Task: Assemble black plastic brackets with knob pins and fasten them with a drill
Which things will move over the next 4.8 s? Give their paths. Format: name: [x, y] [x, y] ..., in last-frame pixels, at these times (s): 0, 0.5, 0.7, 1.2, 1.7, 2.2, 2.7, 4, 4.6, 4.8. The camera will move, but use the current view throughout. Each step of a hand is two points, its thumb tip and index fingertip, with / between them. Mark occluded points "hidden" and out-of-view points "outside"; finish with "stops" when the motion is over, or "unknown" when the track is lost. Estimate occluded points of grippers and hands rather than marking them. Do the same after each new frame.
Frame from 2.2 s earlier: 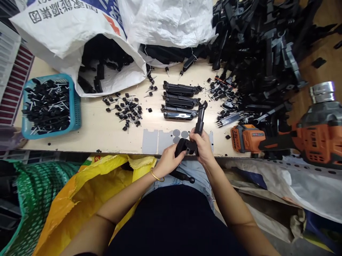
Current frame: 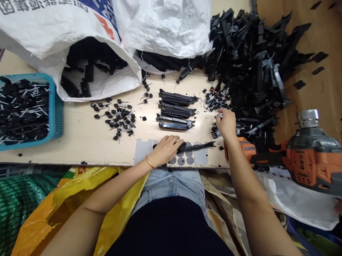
black hinged plastic arm with ball end: [174, 146] [168, 143] [166, 144] [166, 144] [165, 143] [166, 144] [167, 142] [173, 144] [170, 166] [173, 167]
black forked plastic bracket: [198, 146] [197, 149] [196, 149] [195, 150] [193, 149] [194, 150] [195, 150] [191, 151] [196, 144] [196, 143]
left hand: [177, 148]/[183, 142] [183, 149]/[184, 141] [157, 131]/[161, 127] [134, 121]/[135, 118] [153, 137]/[152, 136] [157, 143]/[157, 139] [155, 142]/[156, 137] [172, 145]/[172, 140] [176, 171]/[173, 167] [179, 170]/[178, 167]
right hand: [218, 117]/[216, 114] [221, 102]/[218, 98] [224, 102]/[223, 98] [199, 145]/[200, 141] [186, 143]/[183, 141] [185, 144]/[184, 142] [187, 150]/[185, 139] [176, 162]/[172, 160] [185, 142]/[182, 149] [186, 142]/[184, 153]

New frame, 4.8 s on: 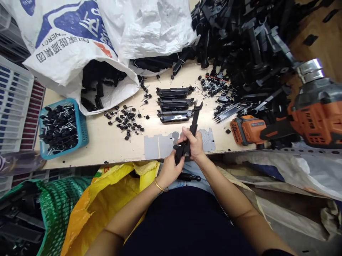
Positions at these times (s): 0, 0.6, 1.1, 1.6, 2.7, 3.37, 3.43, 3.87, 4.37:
black hinged plastic arm with ball end: [178, 155] [175, 161] [173, 162] [174, 161] [183, 144] [175, 152] [173, 160] [165, 168] [168, 137]
black forked plastic bracket: [193, 127] [195, 129] [193, 130] [193, 130] [203, 124] [189, 152] [188, 160] [174, 168] [190, 135]
left hand: [184, 156]/[184, 155] [172, 150]/[183, 146] [168, 146]/[181, 146] [171, 149]/[180, 144] [189, 168]/[180, 136] [174, 156]/[181, 141] [174, 167]/[183, 152] [163, 176]/[168, 153] [193, 143]/[194, 127]
right hand: [182, 127]/[184, 138] [182, 130]/[182, 144] [181, 131]/[179, 142] [179, 130]/[177, 144] [196, 118]/[190, 131] [192, 156]/[195, 150] [189, 167]/[196, 160] [174, 174]/[180, 180] [199, 111]/[197, 109]

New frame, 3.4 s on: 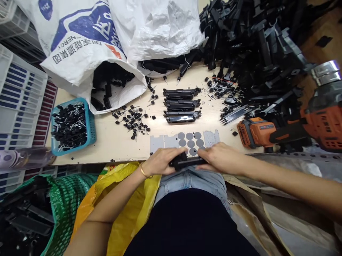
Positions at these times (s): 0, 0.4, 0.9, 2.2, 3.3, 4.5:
black hinged plastic arm with ball end: [180, 161] [172, 168] [174, 137] hidden hidden hidden
black forked plastic bracket: [194, 161] [182, 168] [196, 136] hidden hidden hidden
left hand: [181, 168]/[189, 153] [172, 176]/[176, 154] [200, 145]/[200, 129] [114, 84]/[118, 80] [179, 139]/[177, 134] [183, 137]/[184, 132]
right hand: [196, 169]/[202, 162] [183, 174]/[188, 182] [206, 113]/[204, 110] [198, 86]/[201, 83] [182, 138]/[182, 133] [188, 142]/[182, 131]

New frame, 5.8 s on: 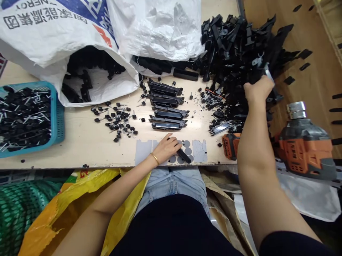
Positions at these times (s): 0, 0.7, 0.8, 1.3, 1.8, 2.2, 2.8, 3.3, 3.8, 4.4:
black hinged plastic arm with ball end: [180, 151] [174, 153] [175, 154] [177, 156] [176, 158] [177, 160] [178, 160] [171, 148] [173, 148] [167, 140]
black forked plastic bracket: hidden [198, 132] [197, 132] [197, 134] [193, 134] [197, 142] [197, 143] [198, 148] [195, 147] [196, 145]
left hand: [176, 149]/[179, 147] [176, 156]/[177, 150] [176, 158]/[176, 151] [177, 160]/[176, 154] [177, 164]/[175, 153] [175, 169]/[176, 159] [174, 168]/[175, 159] [169, 154]/[172, 147] [174, 152]/[175, 145] [177, 144]/[183, 140]

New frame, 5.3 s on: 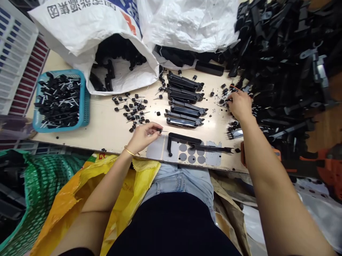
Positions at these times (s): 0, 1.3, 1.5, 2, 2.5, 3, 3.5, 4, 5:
black hinged plastic arm with ball end: [181, 139] [180, 139] [180, 139] [173, 141] [186, 142] [189, 163] [181, 172] [183, 173] [173, 197]
black forked plastic bracket: [215, 149] [211, 148] [210, 148] [206, 150] [207, 155] [222, 149] [213, 144] [212, 143] [193, 200]
knob pin with black head: [160, 132] [169, 135] [169, 135] hidden hidden hidden hidden hidden hidden
left hand: [158, 131]/[162, 127] [169, 137]/[172, 133] [169, 137]/[172, 133] [170, 149]/[164, 133] [179, 143]/[178, 140] [190, 166]/[190, 157] [189, 162]/[188, 166] [185, 152]/[190, 149] [177, 211]/[179, 192]
right hand: [227, 101]/[226, 99] [201, 148]/[195, 142] [203, 150]/[196, 141] [178, 143]/[168, 131] [184, 152]/[178, 143] [215, 143]/[205, 149] [201, 139]/[195, 152] [201, 140]/[195, 154] [187, 212]/[199, 213]

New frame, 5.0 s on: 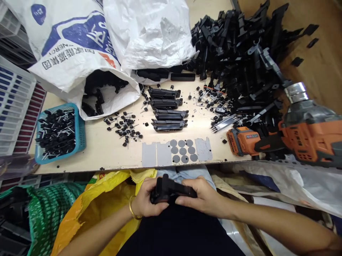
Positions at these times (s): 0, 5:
left hand: [169, 203]/[172, 187] [194, 136]/[191, 125]

